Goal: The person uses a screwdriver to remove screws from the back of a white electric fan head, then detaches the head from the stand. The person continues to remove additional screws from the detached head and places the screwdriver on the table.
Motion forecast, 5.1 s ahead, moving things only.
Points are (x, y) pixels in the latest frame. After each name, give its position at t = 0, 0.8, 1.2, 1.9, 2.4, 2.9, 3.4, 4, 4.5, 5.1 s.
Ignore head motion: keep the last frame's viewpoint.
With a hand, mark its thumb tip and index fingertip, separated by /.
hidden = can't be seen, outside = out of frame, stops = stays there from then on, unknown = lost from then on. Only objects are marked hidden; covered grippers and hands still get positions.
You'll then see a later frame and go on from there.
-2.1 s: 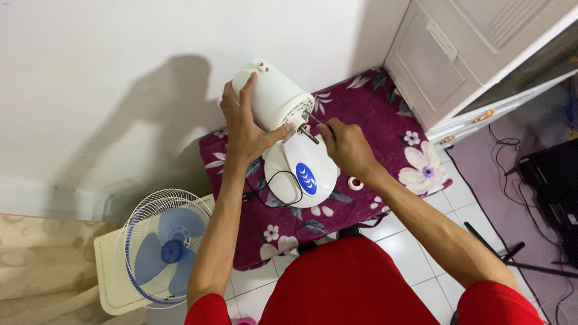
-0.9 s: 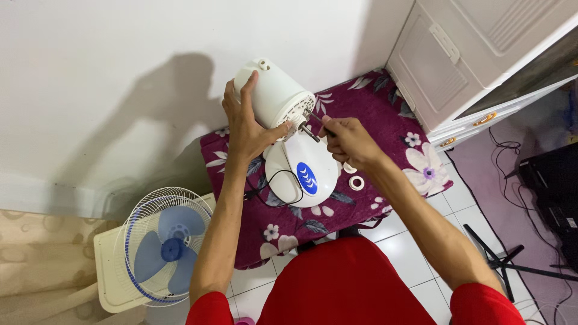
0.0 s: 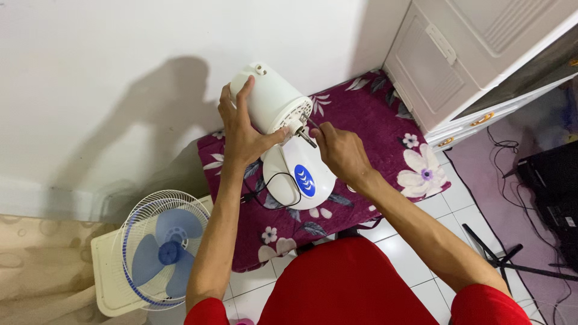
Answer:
black-handled screwdriver: (323, 133) (323, 134) (325, 132) (311, 164) (301, 157) stops
left hand: (288, 132)/(250, 79) (287, 132)/(249, 78) (283, 129)/(254, 77) (280, 129)/(261, 83) (282, 122)/(272, 72) (282, 122)/(264, 75) (281, 117)/(265, 75) stops
right hand: (314, 132)/(323, 140) (318, 121)/(318, 139) (322, 136)/(328, 136) (308, 171)/(313, 161) (298, 164)/(303, 158) (301, 163)/(307, 153) (302, 162)/(306, 151) (302, 162)/(306, 148) (301, 162)/(306, 148) (299, 159)/(302, 153)

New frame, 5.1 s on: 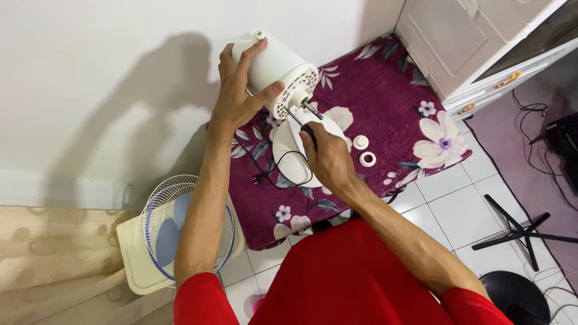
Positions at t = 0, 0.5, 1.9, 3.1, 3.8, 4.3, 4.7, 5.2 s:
white electric fan body: (283, 85) (279, 88) (283, 80) (269, 82) (274, 83) (274, 78) (277, 83) (275, 82)
black-handled screwdriver: (306, 129) (305, 130) (342, 124) (323, 98) (321, 107) (323, 122) (316, 124) (313, 122)
left hand: (284, 89)/(264, 45) (283, 89)/(263, 45) (271, 100)/(258, 92) (266, 113)/(261, 109) (261, 111)/(258, 101) (276, 113)/(262, 100) (292, 116)/(263, 98) (290, 117)/(256, 99)
right hand: (303, 134)/(307, 128) (303, 127)/(295, 133) (342, 133)/(338, 129) (306, 101)/(304, 83) (304, 114)/(300, 110) (319, 120)/(307, 113) (310, 121)/(301, 112) (308, 119)/(299, 110)

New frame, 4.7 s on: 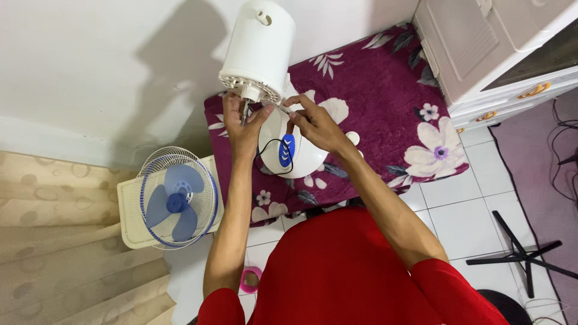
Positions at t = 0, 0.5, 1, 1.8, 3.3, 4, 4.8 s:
black-handled screwdriver: (296, 116) (294, 114) (297, 113) (299, 112) (300, 95) (299, 95) (305, 90)
left hand: (272, 106)/(245, 85) (270, 107)/(238, 85) (272, 108)/(245, 94) (272, 102)/(248, 98) (272, 96)/(252, 75) (276, 97)/(251, 74) (277, 97)/(252, 79)
right hand: (290, 113)/(283, 102) (289, 111)/(282, 100) (289, 112)/(285, 103) (287, 108)/(290, 92) (288, 95)/(283, 83) (287, 96)/(281, 83) (288, 92)/(289, 87)

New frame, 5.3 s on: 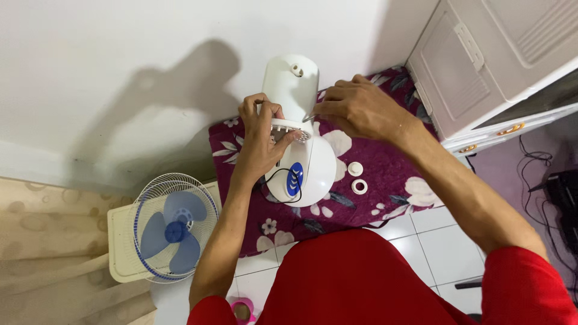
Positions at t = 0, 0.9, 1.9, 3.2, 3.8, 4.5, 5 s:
black-handled screwdriver: (320, 112) (320, 120) (316, 121) (327, 144) (317, 145) (312, 138) (322, 142)
left hand: (304, 136)/(283, 118) (303, 146)/(287, 120) (302, 142)/(284, 120) (302, 134)/(276, 118) (300, 126)/(279, 113) stops
right hand: (326, 125)/(315, 112) (314, 126)/(324, 122) (306, 142)/(323, 124) (316, 141)/(318, 125) (310, 141)/(312, 147) (306, 137)/(312, 141) (318, 136)/(318, 141)

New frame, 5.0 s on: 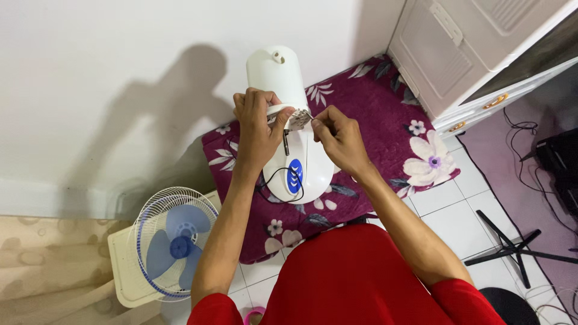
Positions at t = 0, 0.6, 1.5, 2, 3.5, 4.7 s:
left hand: (296, 110)/(278, 103) (294, 108)/(276, 102) (295, 116)/(276, 105) (295, 118)/(275, 108) stops
right hand: (315, 119)/(315, 124) (309, 118)/(307, 108) (305, 120)/(306, 109) (299, 124)/(303, 108) (300, 121)/(309, 114) (328, 106)/(309, 115)

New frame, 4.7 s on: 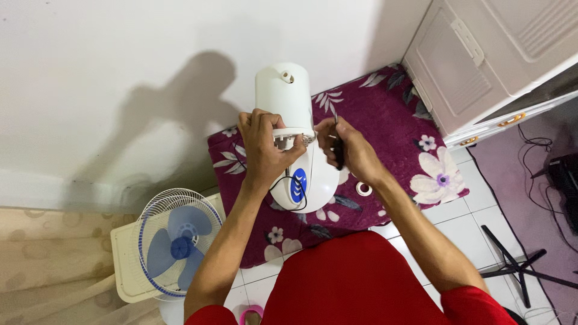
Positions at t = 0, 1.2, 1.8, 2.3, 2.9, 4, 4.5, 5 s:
black-handled screwdriver: (338, 144) (332, 133) (330, 133) (328, 138) (326, 142) (318, 140) (323, 137) (333, 134)
left hand: (303, 136)/(282, 124) (301, 137)/(281, 127) (298, 137)/(279, 126) (298, 137)/(280, 126) (298, 137)/(280, 127) (299, 139)/(286, 124) (301, 139)/(283, 122) (272, 132)/(258, 129)
right hand: (338, 123)/(318, 130) (312, 135)/(307, 129) (309, 138)/(307, 130) (310, 137)/(309, 131) (309, 138)/(310, 129) (304, 136)/(311, 124) (305, 139)/(313, 123) (309, 130)/(309, 109)

